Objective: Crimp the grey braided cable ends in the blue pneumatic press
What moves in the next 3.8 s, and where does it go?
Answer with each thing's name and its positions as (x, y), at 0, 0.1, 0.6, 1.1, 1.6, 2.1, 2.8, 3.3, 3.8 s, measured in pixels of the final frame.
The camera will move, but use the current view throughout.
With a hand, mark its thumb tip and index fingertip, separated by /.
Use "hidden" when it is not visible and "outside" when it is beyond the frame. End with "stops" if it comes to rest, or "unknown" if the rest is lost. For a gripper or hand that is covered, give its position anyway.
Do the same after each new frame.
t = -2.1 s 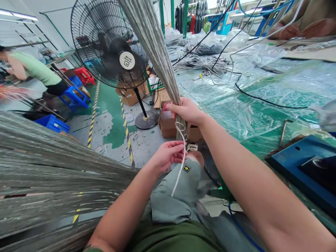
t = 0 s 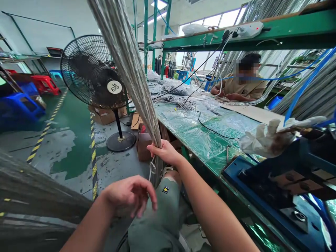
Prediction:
bundle of grey braided cables: (131, 70) (135, 73) (123, 83) (88, 111) (90, 133) (90, 129) (96, 131) (94, 133) (92, 137)
single grey braided cable: hidden hidden hidden hidden (155, 166) (156, 170) (162, 175) (168, 170) (165, 180)
left hand: (137, 198)/(156, 204) (132, 176)/(147, 191) (156, 161)/(155, 152) (152, 160)/(152, 162) (144, 159)/(143, 160) (146, 160)/(146, 162) (152, 166)/(152, 166) (158, 173)/(158, 173) (161, 175)/(164, 174)
right hand: (147, 148)/(153, 153) (149, 146)/(154, 152) (141, 154)/(144, 157) (150, 176)/(150, 175) (164, 167)/(162, 173) (165, 174)/(166, 182) (174, 165)/(172, 174) (173, 166)/(168, 178) (167, 172)/(164, 186)

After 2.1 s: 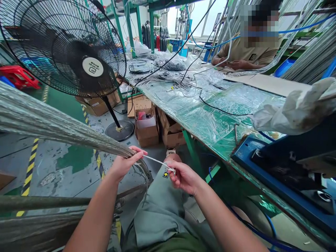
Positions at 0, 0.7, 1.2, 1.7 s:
bundle of grey braided cables: (63, 126) (71, 128) (69, 130) (66, 137)
single grey braided cable: (156, 161) (163, 167) (169, 161) (166, 172)
left hand: (143, 152)/(143, 153) (151, 157)/(151, 157) (158, 165)/(158, 164) (162, 167)/(165, 164)
right hand: (167, 163)/(168, 172) (175, 155)/(174, 164) (174, 158)/(170, 171) (168, 163)/(166, 178)

